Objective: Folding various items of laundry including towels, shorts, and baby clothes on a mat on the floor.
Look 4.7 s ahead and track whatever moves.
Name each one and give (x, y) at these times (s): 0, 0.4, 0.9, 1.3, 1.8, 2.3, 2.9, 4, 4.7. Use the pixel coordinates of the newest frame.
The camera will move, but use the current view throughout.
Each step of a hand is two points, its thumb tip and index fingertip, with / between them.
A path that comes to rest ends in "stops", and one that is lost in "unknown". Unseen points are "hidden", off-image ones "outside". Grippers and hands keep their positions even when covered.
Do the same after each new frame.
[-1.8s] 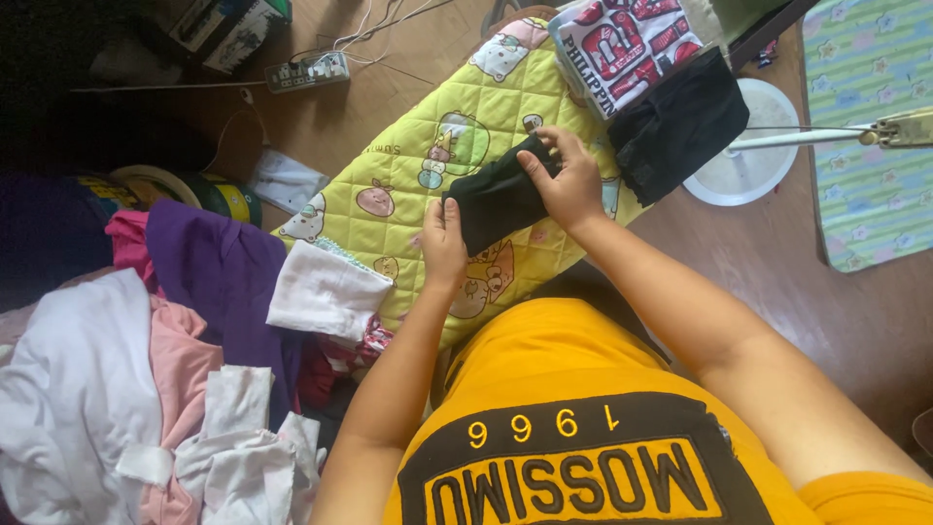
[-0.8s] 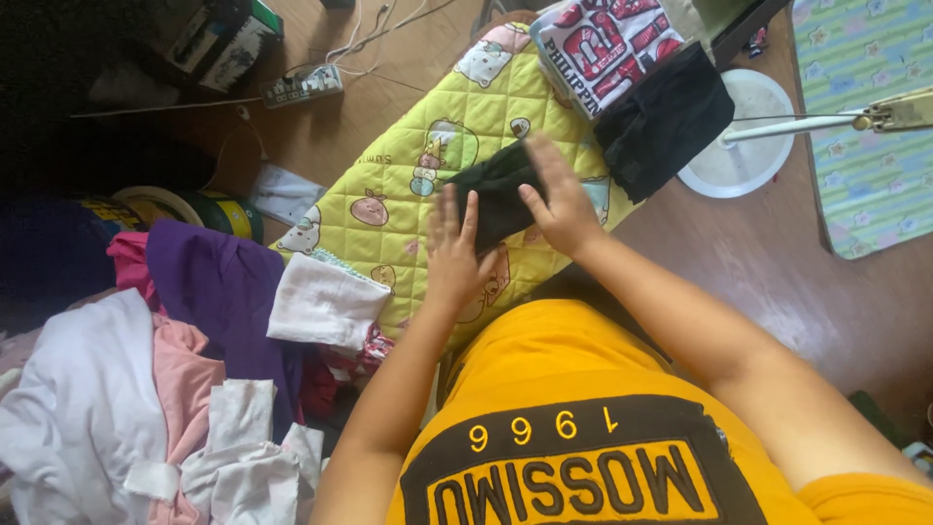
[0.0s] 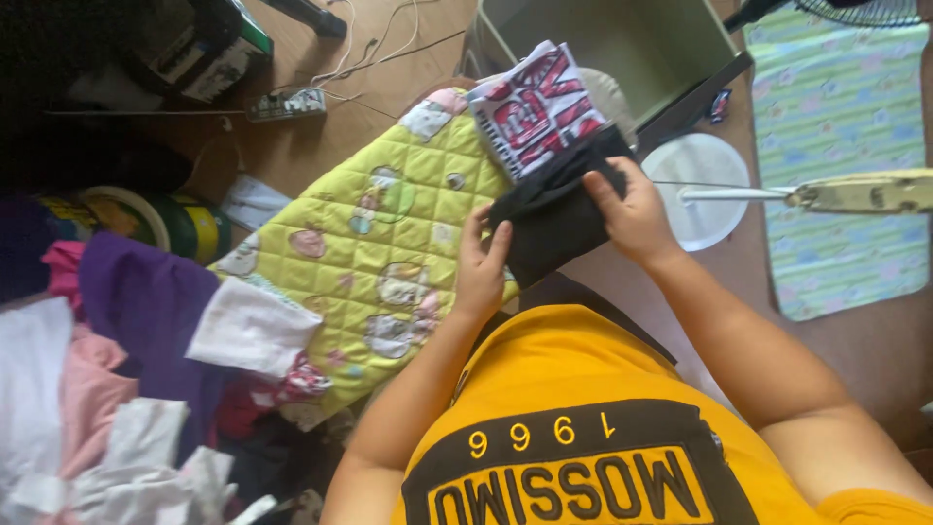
folded black garment: (557, 197) (588, 190) (579, 209) (566, 219) (548, 216) stops
folded white cloth: (252, 328) (252, 328) (252, 328) (252, 328) (252, 328) (233, 340) (252, 345) (492, 191) (509, 110)
left hand: (504, 224)/(499, 205) (546, 204)/(529, 194) (593, 238)/(569, 190) (579, 260)/(540, 212) (331, 351)/(274, 354) (239, 393)/(203, 399) (231, 405)/(223, 387) (412, 212)/(442, 151) (511, 160)/(477, 108)
right hand: (587, 178)/(588, 172) (623, 156)/(637, 135) (591, 205)/(580, 164) (585, 218)/(579, 167) (388, 320)/(372, 298) (258, 351)/(263, 315) (277, 337)/(268, 333) (531, 173)/(515, 161) (530, 135)/(543, 62)

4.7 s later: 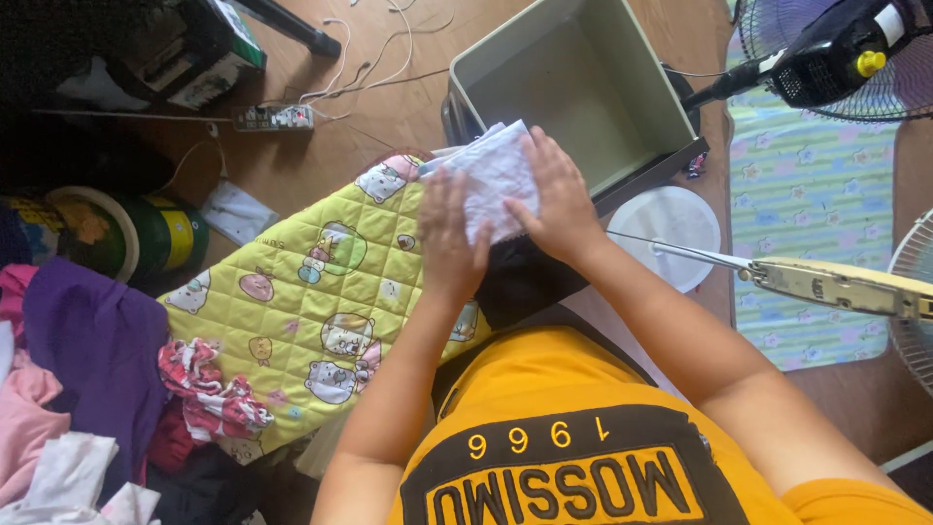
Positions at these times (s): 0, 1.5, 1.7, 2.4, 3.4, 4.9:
folded white cloth: (488, 182) (422, 233) stops
pink cherry-print baby pants: (213, 391) (189, 412) (167, 426) (168, 442) (234, 386) (225, 335)
left hand: (488, 223)/(459, 176) (216, 388)/(213, 381) (219, 394)/(205, 382) (183, 382)/(185, 366) (255, 393)/(212, 374) (224, 370)/(222, 357)
right hand: (508, 203)/(526, 141) (257, 397)/(258, 358) (262, 398)/(263, 367) (272, 372)/(275, 369) (358, 298)/(379, 252) (356, 337)/(367, 316)

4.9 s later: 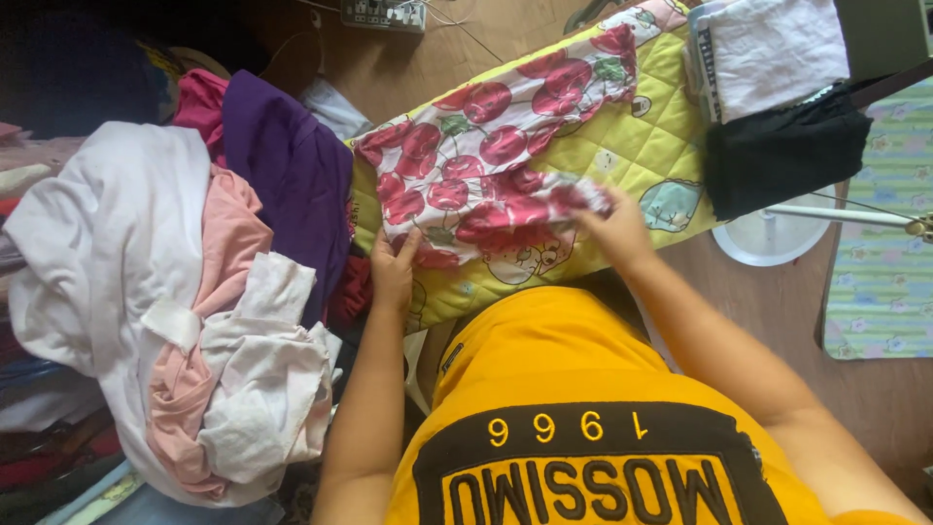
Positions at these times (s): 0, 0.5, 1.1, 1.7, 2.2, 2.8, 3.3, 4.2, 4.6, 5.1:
pink cherry-print baby pants: (488, 163) (494, 164) (502, 160) (500, 166) (509, 190) (508, 194) (517, 191) (521, 152) (498, 159) (527, 180)
left hand: (418, 229)/(413, 217) (433, 242)/(418, 229) (424, 249)/(403, 250) (464, 273)/(454, 244) (453, 305)/(451, 274) (480, 301)/(479, 270) (466, 298)/(467, 285) (438, 204)/(410, 192) (413, 197)/(396, 190) (425, 205)/(403, 195)
right hand: (572, 213)/(585, 192) (630, 180)/(632, 175) (640, 160)/(650, 153) (600, 227)/(583, 183) (632, 237)/(608, 223) (596, 262)/(576, 231) (633, 245)/(627, 238) (586, 81)/(621, 28) (601, 75)/(607, 64) (621, 126)/(660, 97)

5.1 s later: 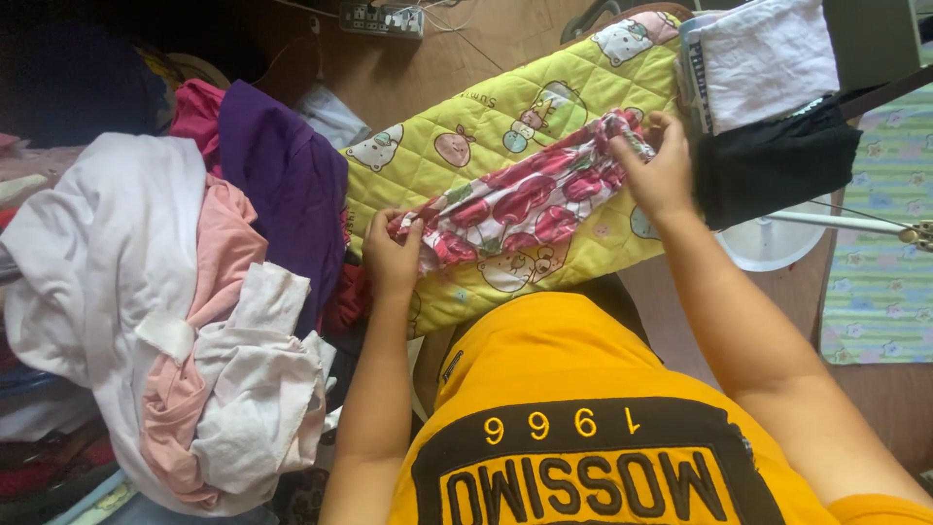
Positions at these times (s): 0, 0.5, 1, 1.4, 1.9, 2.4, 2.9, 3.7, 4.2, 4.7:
pink cherry-print baby pants: (520, 197) (505, 201) (486, 208) (483, 208) (474, 221) (567, 184) (526, 201) (514, 195) (536, 193) (584, 196)
left hand: (419, 221)/(398, 211) (504, 216)/(496, 197) (495, 191)/(498, 183) (473, 204)/(451, 181) (538, 238)/(512, 190) (512, 229)/(527, 191) (484, 188)/(482, 181) (553, 261)/(567, 220) (544, 234)/(525, 194) (548, 194)/(551, 186)
right hand: (613, 144)/(651, 116) (591, 175)/(599, 139) (536, 249)/(525, 217) (534, 235)/(538, 183) (536, 212)/(533, 200) (623, 175)/(612, 158) (510, 284)/(492, 254) (545, 159)/(542, 152) (558, 150)/(561, 143) (618, 175)/(603, 172)

